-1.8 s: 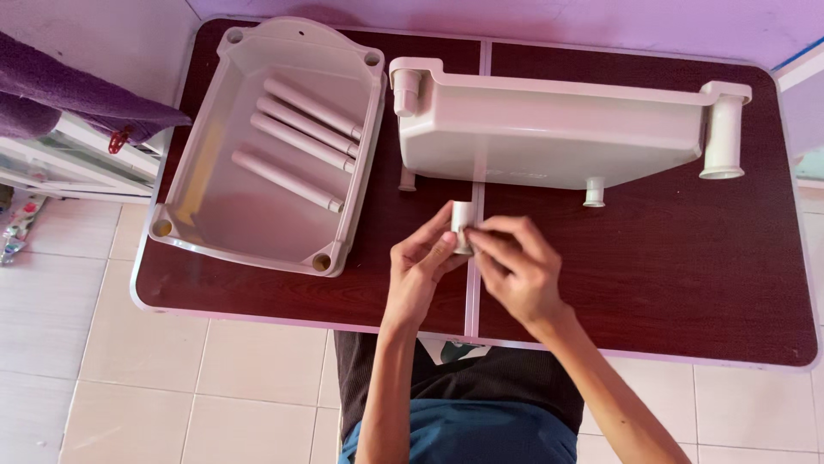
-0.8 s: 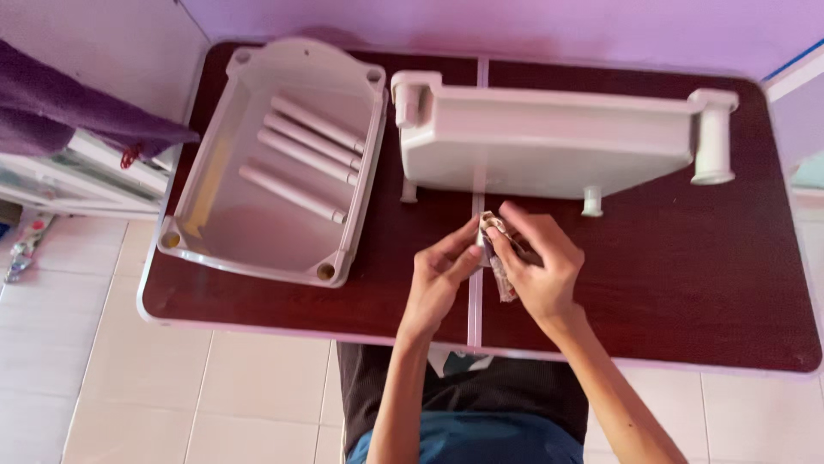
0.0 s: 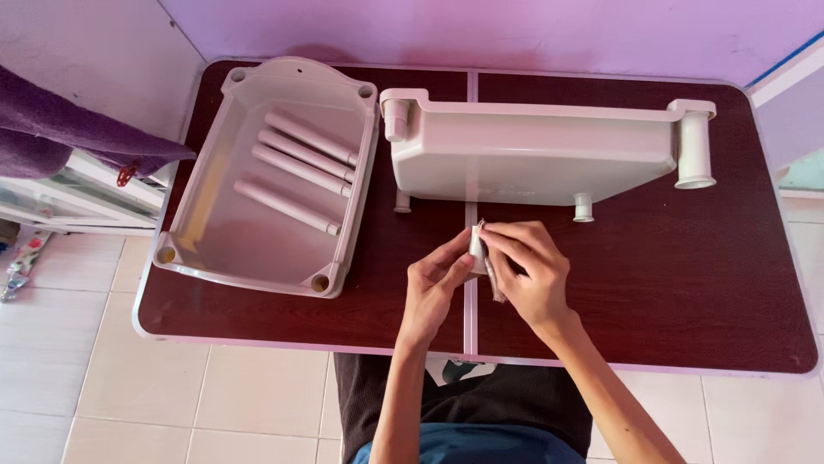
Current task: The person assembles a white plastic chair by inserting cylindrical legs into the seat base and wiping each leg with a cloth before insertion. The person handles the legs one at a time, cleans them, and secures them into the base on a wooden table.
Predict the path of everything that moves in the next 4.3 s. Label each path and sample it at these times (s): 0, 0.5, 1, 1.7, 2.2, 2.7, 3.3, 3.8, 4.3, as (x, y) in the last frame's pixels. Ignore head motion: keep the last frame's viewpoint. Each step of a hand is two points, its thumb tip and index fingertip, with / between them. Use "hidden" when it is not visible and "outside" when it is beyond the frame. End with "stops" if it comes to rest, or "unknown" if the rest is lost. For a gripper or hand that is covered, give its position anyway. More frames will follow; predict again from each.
short white plastic leg: (476, 247) (459, 239) (465, 242) (460, 237) (465, 244) (472, 241) (469, 239) (453, 238) (456, 238)
small patterned cloth: (494, 273) (468, 293) (479, 295) (467, 298) (476, 277) (485, 274) (478, 274) (458, 282) (473, 261)
left hand: (468, 258)/(468, 227) (447, 249)/(448, 221) (461, 260)/(459, 224) (451, 254)/(460, 222) (444, 252)/(464, 223) (451, 251)/(465, 228) (451, 251)/(469, 226) (448, 254)/(445, 223) (445, 252)/(449, 229)
right hand: (488, 245)/(483, 234) (463, 262)/(455, 257) (473, 257)/(466, 249) (459, 266)/(456, 255) (473, 262)/(464, 250) (483, 243)/(478, 241) (486, 243)/(476, 238) (460, 258)/(459, 251) (475, 236)/(475, 229)

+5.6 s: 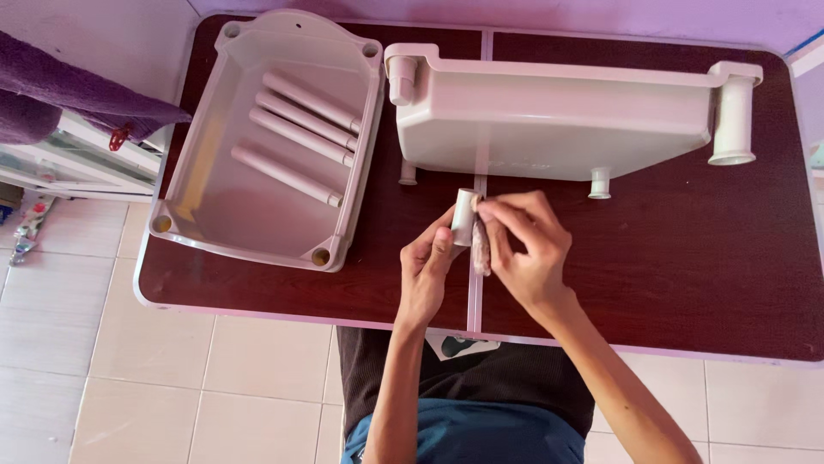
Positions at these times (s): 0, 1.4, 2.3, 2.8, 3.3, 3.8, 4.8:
small patterned cloth: (480, 244) (475, 261) (461, 266) (465, 264) (483, 258) (460, 265) (466, 257)
right hand: (485, 213)/(485, 206) (473, 233)/(473, 227) (475, 236)/(472, 229) (478, 239)/(473, 231) (488, 228)/(483, 222) (476, 242)/(473, 236) (472, 227)/(469, 220)

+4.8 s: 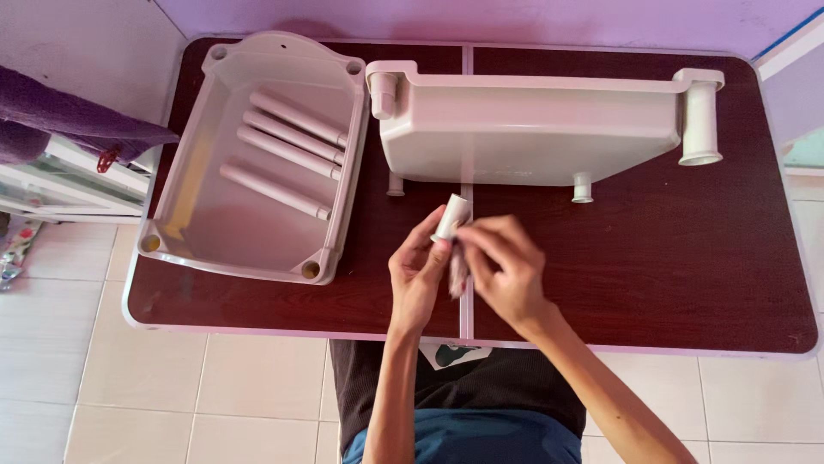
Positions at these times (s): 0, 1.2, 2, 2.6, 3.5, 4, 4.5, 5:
small patterned cloth: (458, 267) (446, 276) (456, 269) (455, 272) (474, 259) (465, 254) (466, 253) (475, 260)
left hand: (445, 241)/(444, 210) (429, 238)/(432, 216) (442, 235)/(453, 216) (449, 236)/(461, 218) (443, 236)/(454, 222) (446, 238)/(455, 221) (441, 237)/(450, 222) (446, 238)/(445, 217)
right hand: (464, 238)/(460, 231) (450, 243)/(449, 236) (464, 236)/(462, 229) (465, 243)/(463, 236) (478, 228)/(476, 224) (476, 224)/(474, 217) (480, 227)/(482, 216) (469, 231)/(467, 220)

